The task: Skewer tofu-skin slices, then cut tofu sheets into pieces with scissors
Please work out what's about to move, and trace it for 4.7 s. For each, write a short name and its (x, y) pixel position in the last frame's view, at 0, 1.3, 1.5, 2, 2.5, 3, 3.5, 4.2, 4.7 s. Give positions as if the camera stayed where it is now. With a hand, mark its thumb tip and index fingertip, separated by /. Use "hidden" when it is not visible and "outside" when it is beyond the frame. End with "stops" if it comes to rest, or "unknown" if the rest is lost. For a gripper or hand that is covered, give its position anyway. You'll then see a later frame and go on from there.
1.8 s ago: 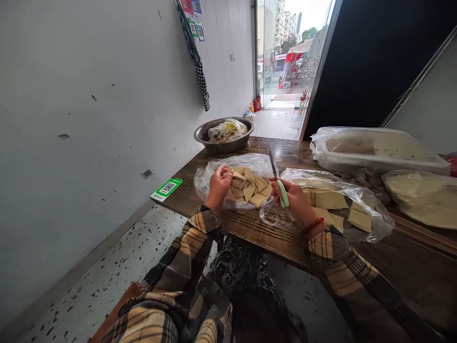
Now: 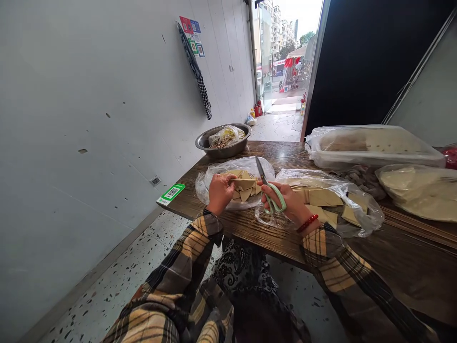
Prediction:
scissors with pale green handles: (267, 186) (259, 192) (258, 192) (258, 192) stops
rectangular beige tofu sheet: (244, 184) (245, 176) (245, 176) (245, 174) (244, 173) (237, 171) (237, 179) (235, 179) (230, 170)
left hand: (234, 182)/(237, 179) (237, 179)/(240, 176) (237, 179)/(240, 176) (238, 179)/(239, 177) (238, 179)/(239, 177) (235, 175)/(232, 168) (239, 179)/(235, 176) (238, 180)/(231, 181) (234, 174)/(229, 173)
right hand: (261, 187)/(257, 187) (254, 194)/(254, 201) (254, 194)/(252, 200) (257, 193)/(249, 198) (256, 193)/(250, 199) (251, 198)/(250, 198) (249, 201)/(249, 199) stops

